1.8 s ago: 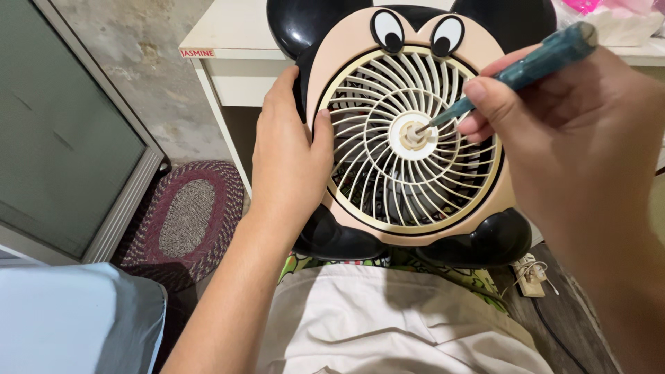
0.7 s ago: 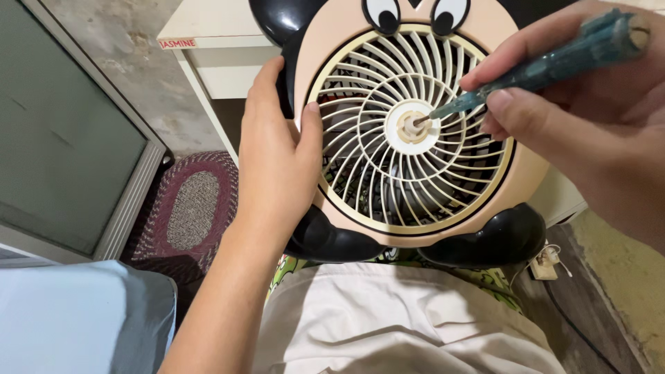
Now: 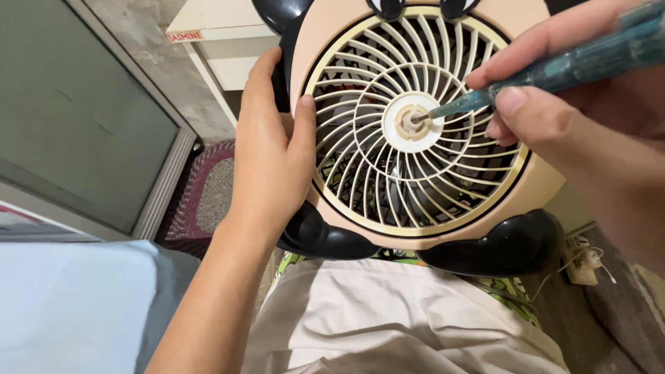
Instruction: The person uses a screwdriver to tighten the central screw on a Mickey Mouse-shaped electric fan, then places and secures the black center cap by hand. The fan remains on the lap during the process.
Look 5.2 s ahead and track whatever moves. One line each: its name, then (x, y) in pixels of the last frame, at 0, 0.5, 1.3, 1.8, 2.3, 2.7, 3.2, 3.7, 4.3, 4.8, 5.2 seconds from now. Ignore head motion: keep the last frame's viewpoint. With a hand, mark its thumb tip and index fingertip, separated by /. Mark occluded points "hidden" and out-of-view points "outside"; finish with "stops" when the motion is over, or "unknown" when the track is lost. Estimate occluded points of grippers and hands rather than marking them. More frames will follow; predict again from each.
teal screwdriver: (556, 69) (573, 76) (571, 82) (588, 78) (579, 69) (576, 64) (560, 64) (533, 70) (520, 68) (499, 70) (497, 66)
right hand: (511, 94)/(496, 70) (521, 92)/(519, 71) (519, 94)/(516, 76) (535, 87)/(527, 69) (535, 79)/(519, 73) (526, 77)/(517, 64) (512, 71)/(518, 54) (481, 71)/(496, 62) (466, 71)/(488, 65) (443, 93)/(448, 69) (469, 94)/(455, 76)

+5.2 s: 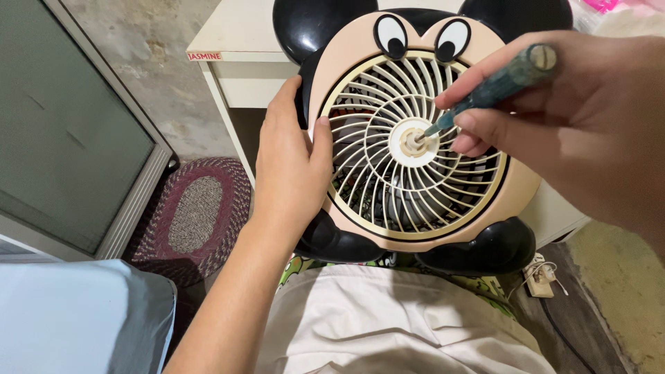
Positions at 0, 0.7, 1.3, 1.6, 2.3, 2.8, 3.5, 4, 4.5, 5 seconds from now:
teal screwdriver: (490, 91) (509, 88) (513, 84) (509, 91) (514, 111) (520, 99) (503, 105) (503, 110) (502, 103) (505, 111)
right hand: (469, 112)/(458, 98) (459, 94)/(476, 82) (492, 103)/(492, 80) (481, 110)/(487, 93) (472, 113)/(493, 110) (499, 117)/(486, 104) (471, 115)/(470, 98) (471, 116)/(470, 104) (494, 122)/(473, 100) (489, 134)/(470, 111)

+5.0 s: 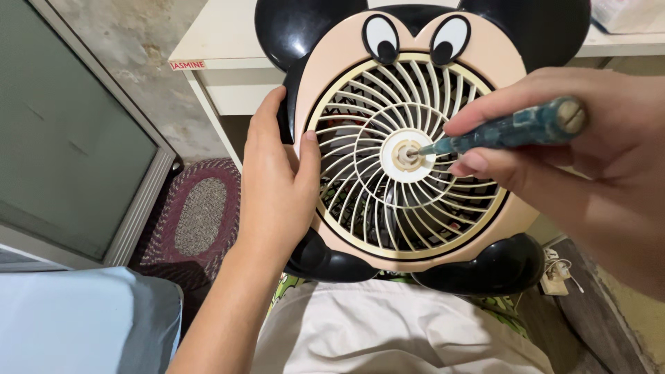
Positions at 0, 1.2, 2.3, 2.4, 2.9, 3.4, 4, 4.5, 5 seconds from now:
teal screwdriver: (501, 132) (507, 117) (508, 127) (508, 125) (496, 119) (467, 101) (449, 98) (494, 103) (497, 124)
left hand: (306, 137)/(276, 95) (305, 134)/(273, 90) (363, 168)/(336, 106) (376, 181)/(358, 121) (391, 174)/(386, 136) stops
right hand: (483, 157)/(462, 130) (474, 142)/(463, 121) (465, 139)/(463, 124) (476, 141)/(466, 125) (467, 134)/(460, 122) (442, 134)/(430, 117) (434, 126)/(424, 111) (454, 106)/(455, 97) (471, 138)/(462, 123)

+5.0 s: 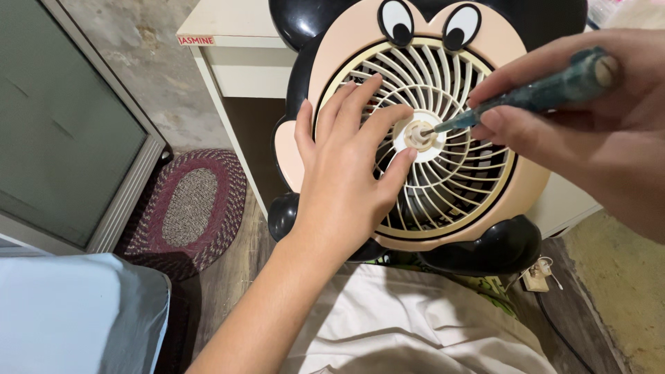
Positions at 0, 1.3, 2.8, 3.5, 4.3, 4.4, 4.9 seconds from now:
teal screwdriver: (528, 99) (560, 80) (511, 75) (504, 73) (524, 85) (523, 85) (503, 86)
right hand: (501, 113)/(491, 98) (536, 78)/(525, 76) (482, 87)/(487, 76) (480, 94)/(481, 77) (492, 100)/(492, 86) (489, 111)/(486, 91) (471, 101)/(474, 84)

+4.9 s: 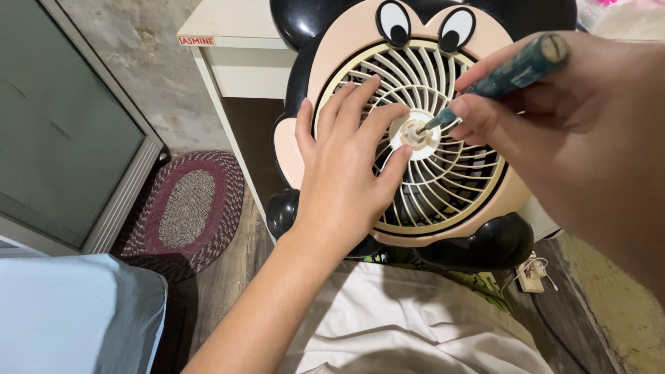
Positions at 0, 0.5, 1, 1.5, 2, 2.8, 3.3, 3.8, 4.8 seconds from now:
teal screwdriver: (497, 86) (516, 77) (518, 93) (517, 82) (505, 90) (582, 73) (576, 134) (573, 131) outside
right hand: (467, 101)/(470, 85) (474, 80)/(479, 81) (492, 105)/(494, 81) (496, 102)/(491, 84) (476, 108)/(469, 94) (591, 46)/(572, 71) (580, 116)/(556, 141) (590, 115)/(560, 142) outside

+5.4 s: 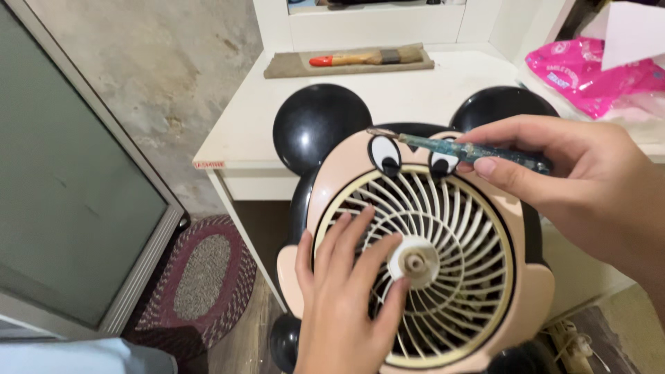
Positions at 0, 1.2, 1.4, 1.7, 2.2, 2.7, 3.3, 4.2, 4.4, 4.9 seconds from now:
teal screwdriver: (462, 152) (425, 75) (420, 90) (415, 108) (413, 117) (421, 118) (421, 118) (421, 118) (421, 118) hidden
black round center cap: hidden hidden hidden hidden hidden hidden hidden (606, 165) (553, 233) (450, 302)
left hand: (401, 285)/(394, 240) (412, 290)/(398, 260) (411, 289)/(397, 259) (407, 292)/(398, 257) (407, 292)/(398, 256) (407, 294)/(396, 258) (398, 296)/(393, 251) (401, 282)/(391, 240) stops
right hand: (484, 166)/(464, 146) (438, 83)/(435, 71) (430, 99)/(429, 88) (424, 115)/(424, 105) (422, 126)/(419, 113) (457, 76)/(451, 60) (578, 127)/(566, 106) (589, 183)/(602, 150) (548, 256)/(555, 214) (438, 325)/(452, 276)

